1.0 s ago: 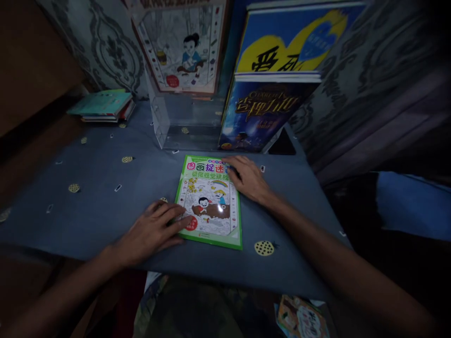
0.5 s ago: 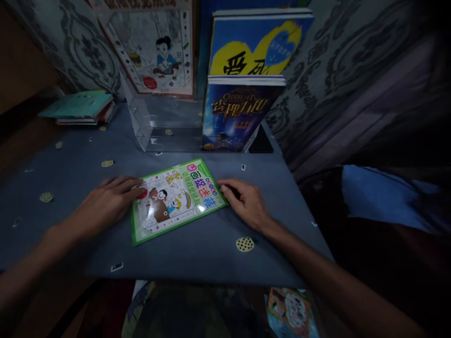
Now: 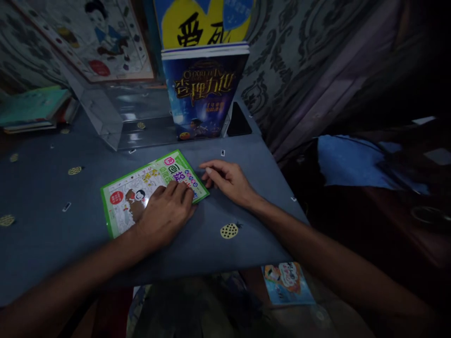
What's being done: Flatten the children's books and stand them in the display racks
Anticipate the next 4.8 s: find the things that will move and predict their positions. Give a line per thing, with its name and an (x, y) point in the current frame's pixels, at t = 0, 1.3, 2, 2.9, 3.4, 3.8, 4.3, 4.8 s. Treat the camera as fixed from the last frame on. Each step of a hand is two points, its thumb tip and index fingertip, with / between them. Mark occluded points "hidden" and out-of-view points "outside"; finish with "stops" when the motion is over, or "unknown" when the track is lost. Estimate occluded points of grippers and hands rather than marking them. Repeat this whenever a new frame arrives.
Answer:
green-bordered cartoon picture book: (151, 195) (153, 195) (153, 194) (154, 200) (162, 187) (164, 182) (160, 181) (158, 180)
left hand: (192, 202)/(189, 196) (190, 198)/(187, 200) (190, 199)/(187, 201) (140, 199)/(140, 182) (147, 194)/(142, 184) (148, 192)/(143, 188) (181, 221)/(182, 211) (176, 220)/(182, 213)
right hand: (204, 170)/(197, 171) (206, 171)/(197, 171) (205, 172)/(195, 173) (188, 203)/(185, 186) (178, 174)/(175, 155) (177, 171)/(175, 150) (181, 177)/(179, 162) (195, 200)/(185, 198)

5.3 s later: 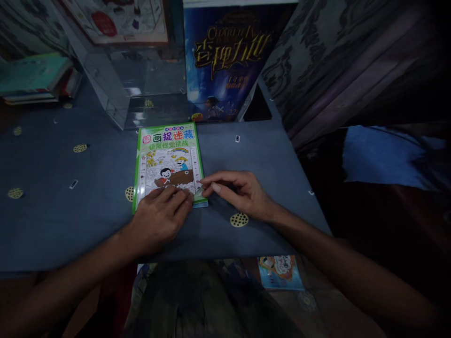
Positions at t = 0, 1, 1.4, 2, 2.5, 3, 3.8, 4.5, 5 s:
green-bordered cartoon picture book: (169, 164) (165, 165) (162, 167) (170, 169) (171, 170) (171, 169) (174, 169) (176, 171) (164, 177)
left hand: (186, 204)/(191, 198) (155, 224)/(169, 214) (137, 218)/(144, 215) (155, 155)/(152, 146) (156, 154)/(153, 143) (147, 148)/(146, 141) (146, 143)/(151, 138) (145, 144)/(153, 139) (144, 140)/(150, 130)
right hand: (209, 185)/(197, 185) (212, 211)/(196, 209) (204, 208)/(192, 208) (179, 144)/(179, 130) (177, 145)/(182, 128) (188, 151)/(189, 135) (192, 122)/(191, 128) (192, 124)/(194, 132) (193, 137)/(201, 136)

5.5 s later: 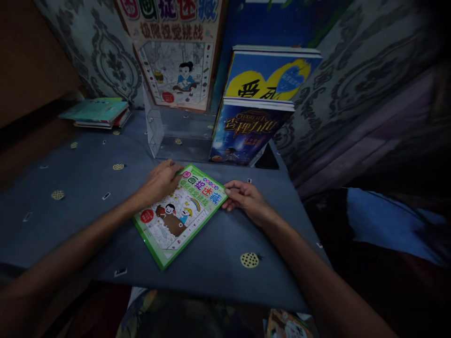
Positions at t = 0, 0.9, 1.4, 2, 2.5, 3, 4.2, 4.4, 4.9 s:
green-bordered cartoon picture book: (183, 212) (178, 208) (178, 207) (181, 211) (189, 209) (188, 207) (196, 207) (195, 204) (185, 202)
left hand: (183, 176)/(186, 173) (208, 216)/(206, 214) (208, 215)/(205, 215) (173, 190)/(172, 185) (168, 188)/(170, 179) (169, 188)/(171, 180) unknown
right hand: (220, 191)/(223, 190) (221, 189)/(226, 190) (222, 189)/(227, 190) (217, 206)/(223, 209) (203, 213)/(203, 195) (193, 244)/(192, 210) (205, 181)/(211, 163) (212, 176)/(214, 163) (209, 175)/(203, 176)

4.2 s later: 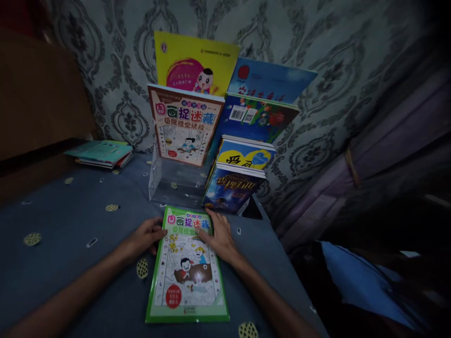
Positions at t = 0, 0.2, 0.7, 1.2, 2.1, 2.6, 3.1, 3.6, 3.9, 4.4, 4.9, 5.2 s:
green-bordered cartoon picture book: (187, 257) (187, 254) (180, 252) (188, 219) (184, 201) (182, 197) (179, 190) (182, 154) (183, 155) (186, 118) (189, 102) (189, 104)
right hand: (198, 228)/(203, 209) (205, 223)/(207, 209) (205, 225)/(198, 224) (204, 233)/(201, 222) (193, 220)/(195, 212) (193, 210)/(200, 195) (199, 193)/(197, 190) (203, 161)/(204, 160) (204, 162)/(206, 160) (210, 130)/(212, 128) (215, 112)/(216, 107) (214, 115)/(215, 110)

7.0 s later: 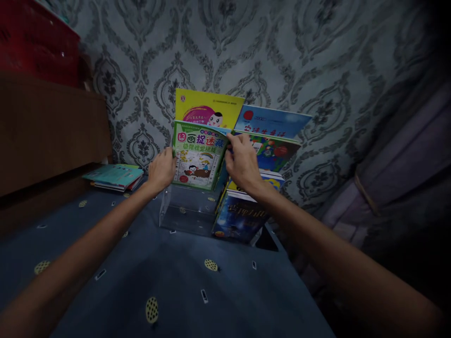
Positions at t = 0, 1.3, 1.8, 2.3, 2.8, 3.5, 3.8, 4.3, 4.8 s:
teal paperback book: (113, 175) (113, 175) (113, 175) (113, 175) (113, 175) (116, 174) (117, 174) (112, 209) (108, 238)
left hand: (174, 159)/(174, 156) (174, 160)/(175, 157) (173, 160)/(172, 157) (174, 161)/(172, 158) (173, 163)/(172, 159) (131, 187)/(126, 178) (125, 187)/(123, 183) (99, 242)/(107, 225) (100, 220)/(95, 211)
right hand: (228, 151)/(220, 132) (214, 171)/(209, 162) (220, 169)/(212, 163) (252, 184)/(242, 180) (229, 223)/(217, 220) (198, 259)/(188, 261) stops

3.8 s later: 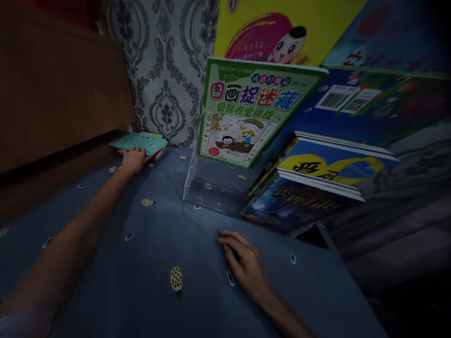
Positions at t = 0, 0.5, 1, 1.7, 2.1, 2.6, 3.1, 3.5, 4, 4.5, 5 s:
teal paperback book: (139, 143) (136, 179) (135, 206) (174, 272) (197, 303) (201, 307) (217, 287) (226, 273) (219, 272) stops
left hand: (149, 157)/(147, 153) (126, 209)/(133, 194) (126, 189)/(122, 180) (161, 242)/(166, 222) (172, 215)/(175, 203) (158, 274)/(165, 228) outside/(214, 301) (206, 264)/(213, 230) (193, 227)/(193, 217) (192, 230)/(196, 224) (196, 231)/(198, 225)
right hand: (226, 244)/(214, 243) (225, 244)/(213, 243) (225, 246)/(213, 244) (232, 243)/(220, 238) (233, 241)/(224, 233) (223, 247)/(215, 233) (237, 240)/(229, 228) (245, 236)/(238, 225) (238, 238)/(232, 225) (194, 233)/(187, 212) (236, 245)/(230, 225)

